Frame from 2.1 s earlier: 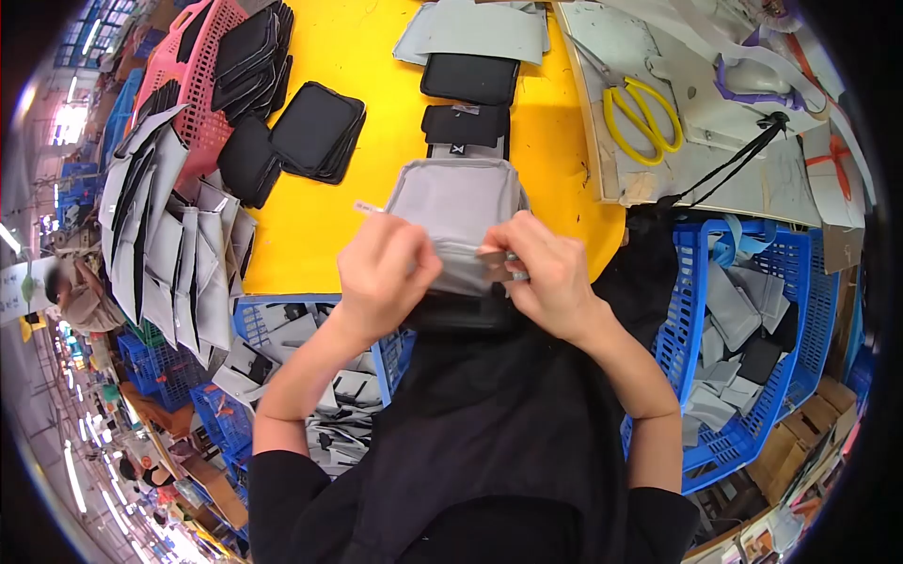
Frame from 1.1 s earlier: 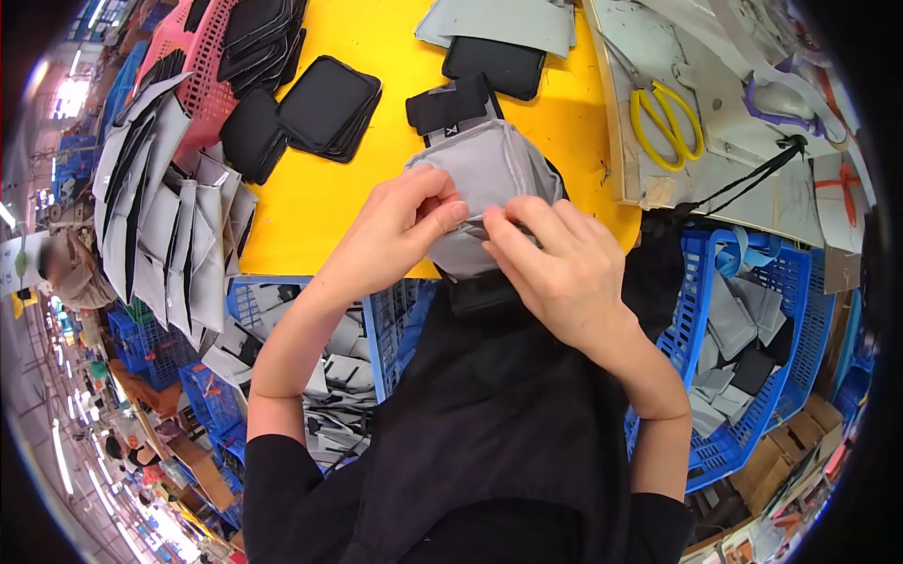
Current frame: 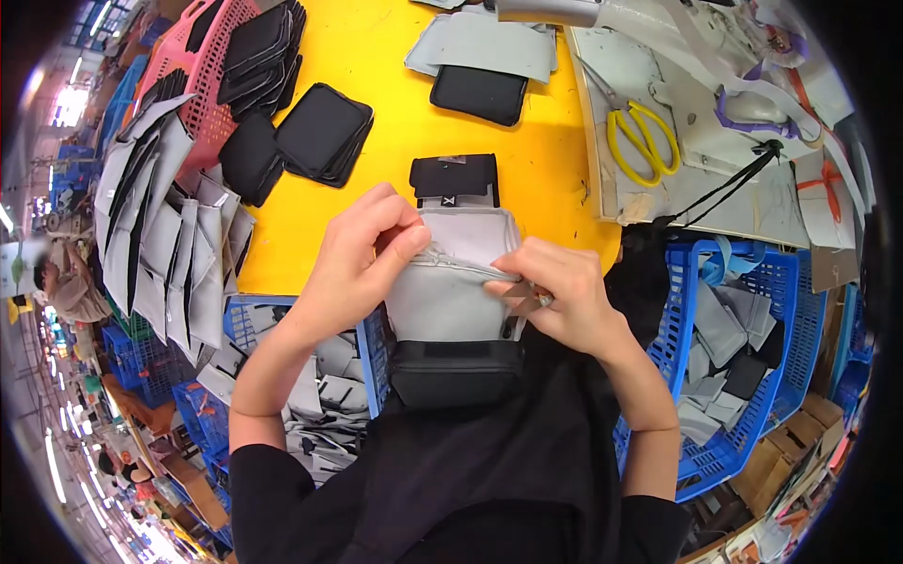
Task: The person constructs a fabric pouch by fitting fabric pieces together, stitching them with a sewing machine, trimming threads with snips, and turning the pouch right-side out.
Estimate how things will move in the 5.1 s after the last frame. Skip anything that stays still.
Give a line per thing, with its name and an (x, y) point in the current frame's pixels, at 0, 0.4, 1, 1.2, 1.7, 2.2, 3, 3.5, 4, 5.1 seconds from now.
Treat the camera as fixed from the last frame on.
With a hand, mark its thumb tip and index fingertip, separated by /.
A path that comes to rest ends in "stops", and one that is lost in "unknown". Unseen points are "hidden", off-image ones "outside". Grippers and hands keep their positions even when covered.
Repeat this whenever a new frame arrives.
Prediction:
gray and black fabric pouch body: (451, 313) (472, 306) (461, 280) (458, 280) (451, 274) (446, 272) (453, 286) (483, 276) (481, 276) (461, 299)
square black panel with gray lining: (466, 237) (481, 224) (479, 205) (478, 205) (471, 200) (475, 195) (478, 203) (512, 201) (519, 198) (500, 201)
gray binding strip: (459, 264) (482, 255) (471, 240) (469, 239) (451, 233) (449, 229) (472, 247) (494, 235) (501, 238) (429, 250)
small metal thread snips: (528, 293) (530, 275) (487, 251) (484, 243) (480, 240) (467, 235) (518, 265) (525, 246) (515, 244) (610, 92)
left hand: (425, 235)/(411, 238) (468, 245)/(449, 239) (458, 225)/(447, 230) (461, 224)/(451, 229) (438, 206)/(435, 214) (442, 202)/(440, 212) (452, 231)/(438, 218) (481, 209)/(468, 216) (483, 217)/(477, 224) (463, 309)/(436, 261)
right hand: (497, 288)/(504, 269) (513, 275)/(517, 252) (493, 262)/(499, 246) (493, 256)/(498, 246) (484, 250)/(489, 239) (471, 248)/(475, 240) (494, 263)/(495, 242) (523, 254)/(529, 239) (511, 251)/(517, 239) (434, 253)/(432, 260)

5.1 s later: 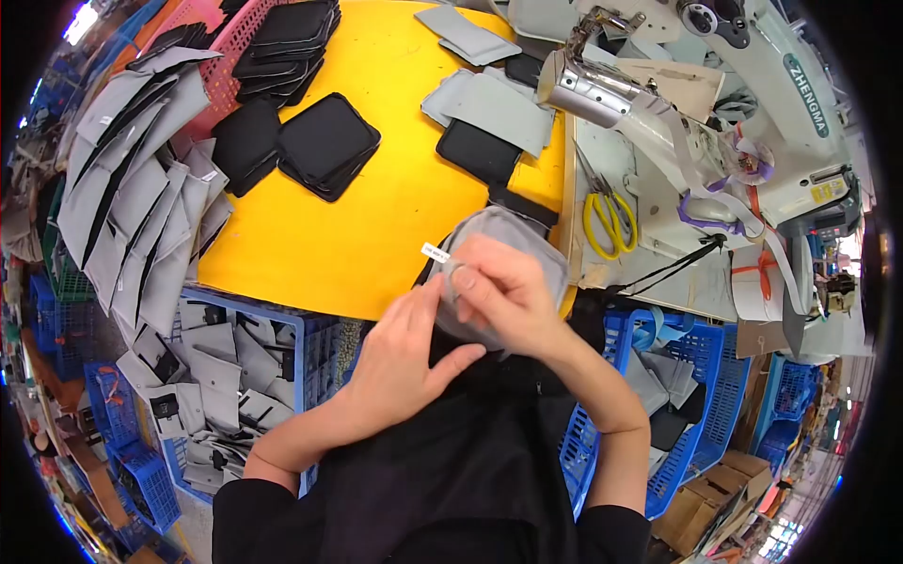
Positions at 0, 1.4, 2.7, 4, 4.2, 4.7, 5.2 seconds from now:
gray and black fabric pouch body: (466, 327) (393, 375) (409, 306) (455, 200) (453, 205) (497, 246) (447, 267)
square black panel with gray lining: (515, 251) (437, 394) (378, 354) (473, 272) (494, 268) (540, 268) (619, 265)
gray binding strip: (451, 279) (521, 363) (598, 329) hidden hidden hidden hidden
left hand: (458, 337)/(442, 291) (438, 377)/(432, 344) (349, 340)/(353, 303) (433, 218)/(398, 245) (444, 236)/(423, 259) (460, 249)/(483, 212) (390, 266)/(416, 228)
right hand: (458, 282)/(450, 288) (524, 365)/(550, 346) (736, 282)/(736, 311) (597, 397)/(608, 367) (475, 310)/(487, 243) (529, 291)/(536, 282) (647, 288)/(648, 273)

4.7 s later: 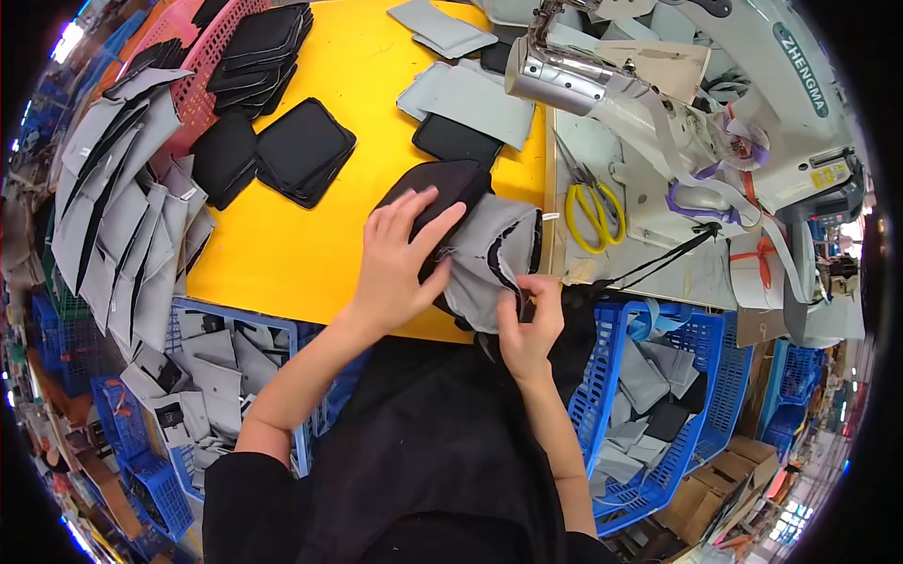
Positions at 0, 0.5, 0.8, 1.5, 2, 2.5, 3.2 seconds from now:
gray and black fabric pouch body: (473, 247) (424, 270) (437, 278) (430, 272) (421, 305) (504, 343) (487, 292)
square black panel with gray lining: (516, 268) (597, 264) (450, 138) (393, 107) (400, 173) stops
left hand: (430, 254)/(449, 216) (363, 273)/(386, 234) (385, 264)/(392, 227) (237, 290)/(230, 268) (409, 348)/(427, 332) (229, 204)/(233, 176) (449, 309)/(454, 296)
right hand: (507, 292)/(514, 282) (630, 288)/(632, 271) (531, 120)/(520, 108) (429, 68)/(431, 71) (443, 226)/(435, 215) (584, 336)/(567, 324) (601, 309)/(599, 291)

